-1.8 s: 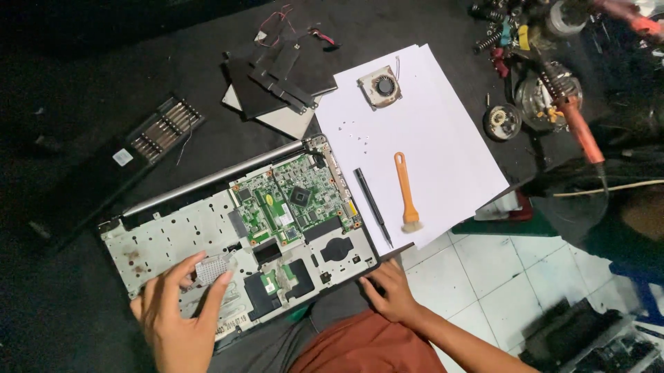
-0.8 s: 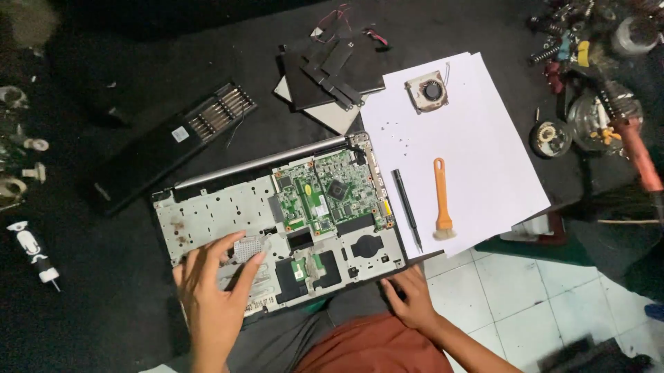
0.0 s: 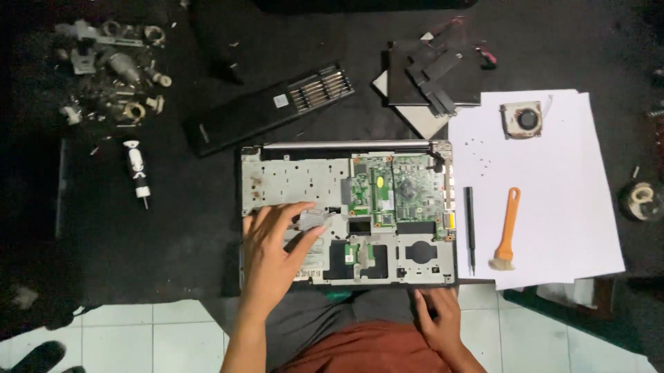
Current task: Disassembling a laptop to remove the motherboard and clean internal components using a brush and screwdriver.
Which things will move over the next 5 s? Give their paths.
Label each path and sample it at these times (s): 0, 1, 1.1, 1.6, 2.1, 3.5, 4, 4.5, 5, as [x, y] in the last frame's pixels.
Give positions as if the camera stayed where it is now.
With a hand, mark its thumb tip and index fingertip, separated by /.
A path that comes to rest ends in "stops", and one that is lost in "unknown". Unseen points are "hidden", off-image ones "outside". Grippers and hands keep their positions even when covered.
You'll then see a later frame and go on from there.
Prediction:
small silver heatsink: [312, 219] [308, 225] [316, 223] [422, 310] [512, 255] [539, 195] stops
green motherboard with black backing: [399, 191] [399, 191] [399, 191] [399, 191] [399, 191] [399, 191] [413, 177] [432, 82] [430, 94]
left hand: [321, 231]/[314, 209] [311, 230]/[308, 213] [311, 232]/[311, 221] [402, 309]/[412, 293] [391, 292]/[395, 253] [353, 239]/[344, 190] [351, 236]/[346, 196] [349, 234]/[352, 206] [346, 233]/[352, 207]
right hand: [418, 294]/[416, 297] [419, 293]/[416, 297] [417, 296]/[417, 300] [431, 352]/[416, 317] [522, 255]/[511, 275] [446, 247]/[458, 230] [495, 173]/[491, 166] [499, 69]/[507, 99] [502, 119]/[509, 93]

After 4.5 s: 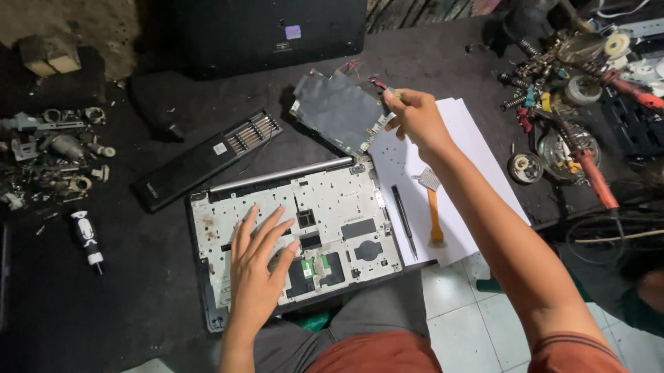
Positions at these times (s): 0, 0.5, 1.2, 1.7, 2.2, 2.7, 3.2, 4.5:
black precision screwdriver: [405, 221] [405, 221] [405, 215] [417, 186] [422, 174] [393, 137] [393, 135] [418, 133]
left hand: [296, 246]/[296, 222] [294, 246]/[296, 223] [324, 227]/[320, 202] unknown
right hand: [385, 93]/[396, 113] [394, 127]/[395, 108] [405, 213]/[420, 218] [413, 197]/[420, 175] [411, 188]/[459, 142] [382, 151]/[412, 121] [380, 152]/[408, 120] [403, 160]/[441, 113]

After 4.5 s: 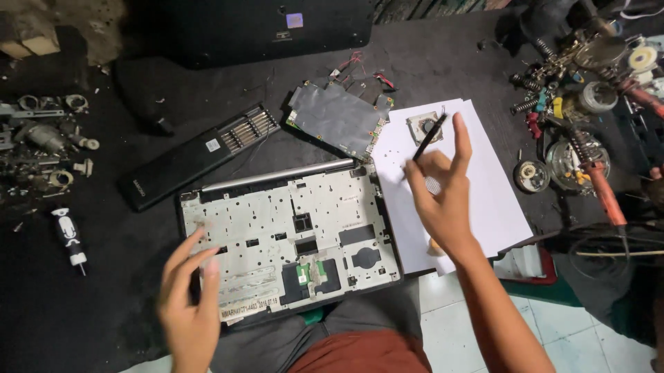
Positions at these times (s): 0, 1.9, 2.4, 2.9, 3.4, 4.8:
green motherboard with black backing: [337, 119] [337, 119] [337, 119] [354, 140] [355, 139] [337, 230]
black precision screwdriver: [426, 141] [409, 212] [409, 212] [409, 212] [413, 217] [396, 183]
right hand: [408, 169]/[453, 123] [392, 292]/[381, 286] [418, 260]/[411, 246] [438, 230]/[416, 224] [433, 222]/[414, 223] [415, 186]/[405, 180]

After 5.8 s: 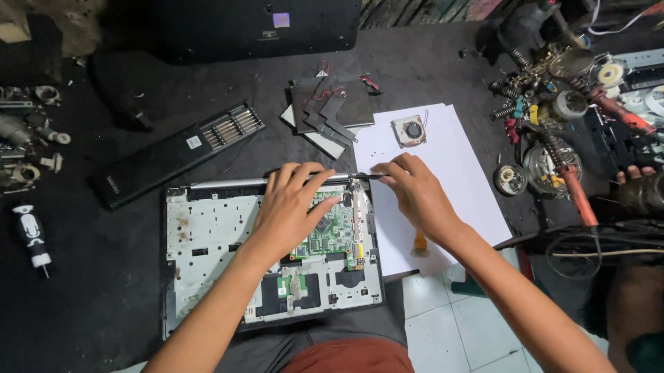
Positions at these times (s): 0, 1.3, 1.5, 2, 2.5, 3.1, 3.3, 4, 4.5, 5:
black precision screwdriver: [371, 176] [364, 178] [363, 181] [378, 195] [144, 215] [133, 195] [136, 193] [143, 191] [145, 195] [155, 196]
left hand: [334, 199]/[332, 175] [326, 187]/[327, 177] [324, 185]/[327, 177] [314, 210]/[318, 195] [134, 230]/[144, 217] [122, 200]/[126, 194] [125, 197]/[126, 192] [132, 194]/[135, 189] [141, 199]/[135, 190] [151, 206]/[152, 186]
right hand: [388, 178]/[376, 171] [377, 182]/[368, 179] [377, 182]/[370, 182] [380, 198]/[381, 183] [252, 221]/[240, 204] [211, 180]/[184, 169] [209, 181]/[184, 169] [209, 182]/[182, 170] [214, 184]/[184, 170] [201, 191]/[197, 177]

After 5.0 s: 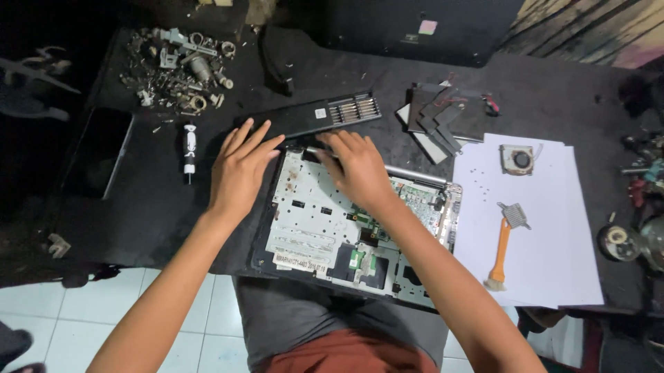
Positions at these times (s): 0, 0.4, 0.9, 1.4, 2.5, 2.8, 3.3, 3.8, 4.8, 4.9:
green motherboard with black backing: [407, 212] [407, 212] [407, 212] [407, 212] [407, 212] [407, 212] [404, 211] [409, 200] [425, 125] [431, 126]
black precision screwdriver: [284, 147] [273, 144] [334, 213] [334, 214] [486, 285] [543, 259] [532, 253] stops
left hand: [277, 155]/[283, 138] [264, 160]/[272, 148] [322, 215]/[332, 209] [323, 216]/[333, 211] [354, 278]/[366, 267] [244, 257]/[234, 239] [260, 255]/[252, 238] [262, 259]/[257, 240] [253, 261]/[249, 248] [254, 260]/[252, 249]
right hand: [320, 154]/[321, 141] [362, 172]/[370, 162] [391, 167]/[393, 165] [396, 164]/[394, 165] [494, 277]/[475, 295] [542, 244]/[569, 222] [413, 250]/[434, 208] [449, 241]/[432, 209] [466, 101]/[463, 100] [468, 117]/[472, 108]

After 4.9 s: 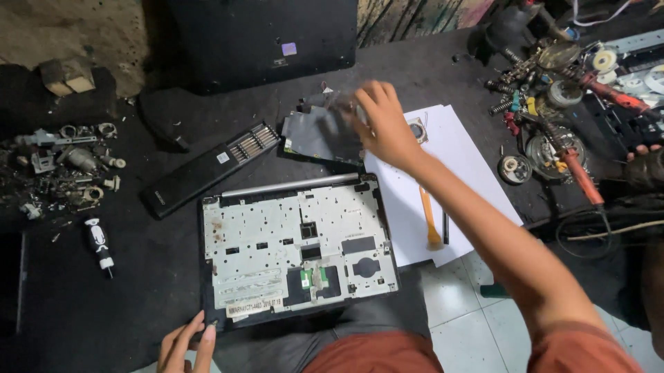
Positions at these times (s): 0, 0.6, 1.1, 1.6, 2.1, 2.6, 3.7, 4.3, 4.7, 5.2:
long silver hinge cover: [289, 185] [289, 185] [289, 185] [285, 181] [288, 181] [268, 189] [222, 139] [286, 171] [290, 173] [296, 174]
left hand: [211, 324]/[207, 314] [183, 329]/[195, 324] [261, 345]/[253, 336] [301, 343]/[282, 306] outside/[274, 341] [345, 170]/[340, 163] [220, 105]/[231, 90] [327, 162]/[341, 156] [341, 164]/[340, 158] [330, 177]/[335, 147]
right hand: [348, 119]/[348, 111] [359, 299]/[345, 285] [369, 302]/[348, 296] [366, 266]/[348, 258] [356, 289]/[353, 281] [363, 289]/[357, 288] [366, 286]/[351, 287] [362, 284]/[352, 289] [359, 284]/[352, 290] [357, 275]/[355, 261]

